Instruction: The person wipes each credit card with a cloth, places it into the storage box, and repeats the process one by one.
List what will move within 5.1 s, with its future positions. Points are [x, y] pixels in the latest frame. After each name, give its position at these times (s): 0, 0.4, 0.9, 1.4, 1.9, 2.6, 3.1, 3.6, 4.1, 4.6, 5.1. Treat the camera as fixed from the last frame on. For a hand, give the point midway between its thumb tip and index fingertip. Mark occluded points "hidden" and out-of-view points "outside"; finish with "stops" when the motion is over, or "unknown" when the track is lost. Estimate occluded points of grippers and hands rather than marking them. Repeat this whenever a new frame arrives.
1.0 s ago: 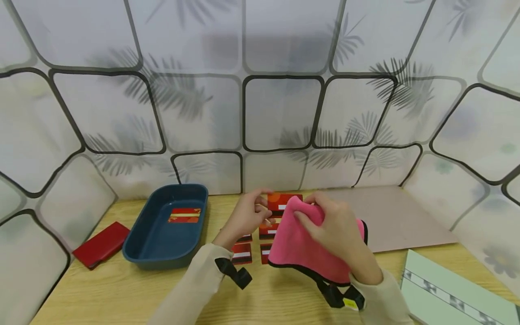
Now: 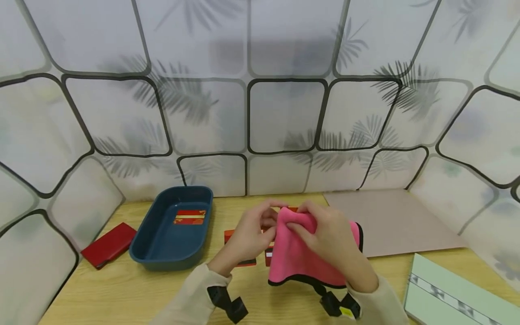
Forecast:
pink cloth with black edge: [307, 253] [306, 252] [324, 240] [335, 248] [313, 255] [312, 259] [314, 261] [320, 255] [320, 251] [305, 253] [307, 256]
red credit card: [291, 212] [285, 217] [279, 214] [280, 214] [292, 217] [292, 223] [284, 230] [275, 230] [273, 211] [286, 217] [283, 225]
left hand: [285, 217] [277, 218] [266, 217] [266, 215] [284, 221] [284, 230] [277, 232] [262, 227] [258, 212] [279, 219] [274, 225]
right hand: [293, 221] [295, 219] [313, 206] [316, 217] [294, 230] [293, 232] [295, 232] [302, 225] [305, 220] [290, 226] [291, 224]

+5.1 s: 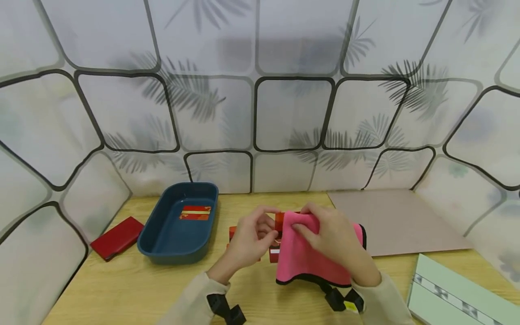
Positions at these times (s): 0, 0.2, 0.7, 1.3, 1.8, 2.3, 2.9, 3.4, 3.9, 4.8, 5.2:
pink cloth with black edge: [312, 253] [315, 249] [327, 244] [324, 245] [316, 261] [308, 262] [305, 262] [299, 258] [305, 253] [324, 245] [303, 258]
red credit card: [288, 222] [285, 221] [275, 209] [271, 204] [259, 203] [275, 213] [282, 224] [279, 223] [280, 224] [270, 216] [279, 224]
left hand: [279, 222] [276, 220] [258, 208] [256, 204] [248, 206] [261, 220] [276, 224] [274, 222] [271, 219] [254, 212] [267, 220]
right hand: [297, 222] [303, 217] [316, 209] [315, 213] [301, 232] [293, 235] [286, 235] [284, 229] [294, 223] [310, 216] [285, 230]

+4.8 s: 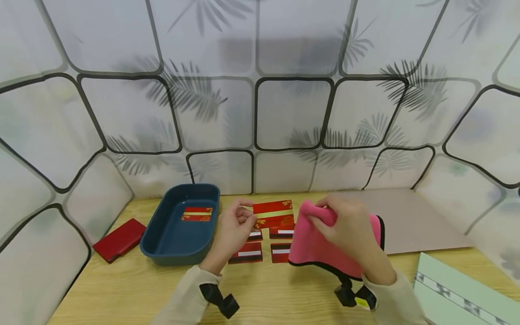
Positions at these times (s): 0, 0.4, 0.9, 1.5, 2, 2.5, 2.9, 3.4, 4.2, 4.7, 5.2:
pink cloth with black edge: [327, 242] [308, 255] [305, 256] [302, 257] [310, 254] [330, 249] [327, 245] [299, 268] [301, 263] [307, 262] [324, 254]
red credit card: [273, 215] [283, 222] [282, 222] [283, 221] [282, 225] [282, 221] [277, 215] [285, 218] [286, 224] stops
left hand: [257, 211] [270, 218] [276, 224] [276, 222] [272, 220] [266, 218] [260, 213] [268, 217] [276, 224] [273, 224] [267, 222]
right hand: [313, 213] [289, 228] [284, 229] [285, 228] [296, 222] [318, 213] [319, 209] [279, 240] [287, 233] [299, 228] [316, 216]

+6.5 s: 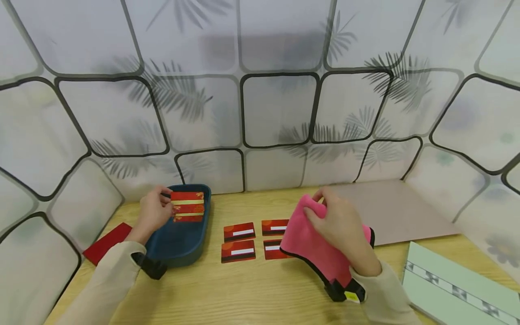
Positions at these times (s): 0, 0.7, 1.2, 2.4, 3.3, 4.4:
pink cloth with black edge: [320, 244] [317, 246] [320, 243] [319, 243] [313, 246] [306, 255]
red credit card: [187, 202] [191, 215] stops
left hand: [173, 199] [177, 211] [172, 214] [231, 221] [241, 228] [238, 230]
right hand: [309, 207] [306, 208] [308, 207] [311, 205] [302, 212] [292, 220]

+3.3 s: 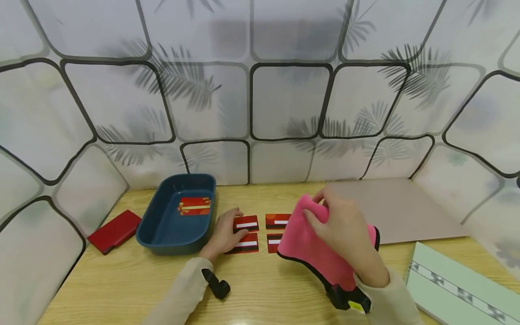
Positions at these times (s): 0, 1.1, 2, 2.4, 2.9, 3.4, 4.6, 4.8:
pink cloth with black edge: [320, 244] [312, 252] [310, 256] [311, 255] [311, 253] [312, 254] [300, 257] [302, 255]
red credit card: [245, 224] [244, 224] [249, 222] [247, 222] [243, 223] [252, 218] [287, 214] [288, 216]
left hand: [245, 221] [243, 223] [242, 224] [242, 223] [238, 221] [246, 210] [279, 212] [280, 213]
right hand: [309, 208] [299, 216] [295, 219] [296, 219] [296, 218] [298, 217] [284, 224] [285, 218]

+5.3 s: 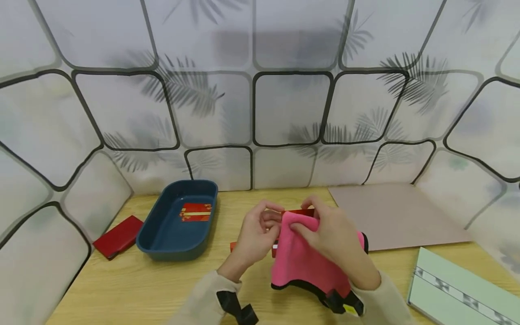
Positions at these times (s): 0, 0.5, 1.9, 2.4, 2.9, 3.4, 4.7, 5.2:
pink cloth with black edge: [309, 256] [336, 247] [309, 251] [316, 250] [329, 245] [349, 237] [304, 251] [307, 249]
red credit card: [299, 218] [292, 216] [295, 215] [292, 217] [292, 217] [278, 201] [289, 214] [286, 216]
left hand: [282, 217] [277, 214] [285, 216] [281, 214] [277, 210] [259, 198] [282, 212] [276, 209]
right hand: [296, 218] [320, 209] [294, 222] [302, 222] [314, 213] [332, 203] [293, 219] [299, 217]

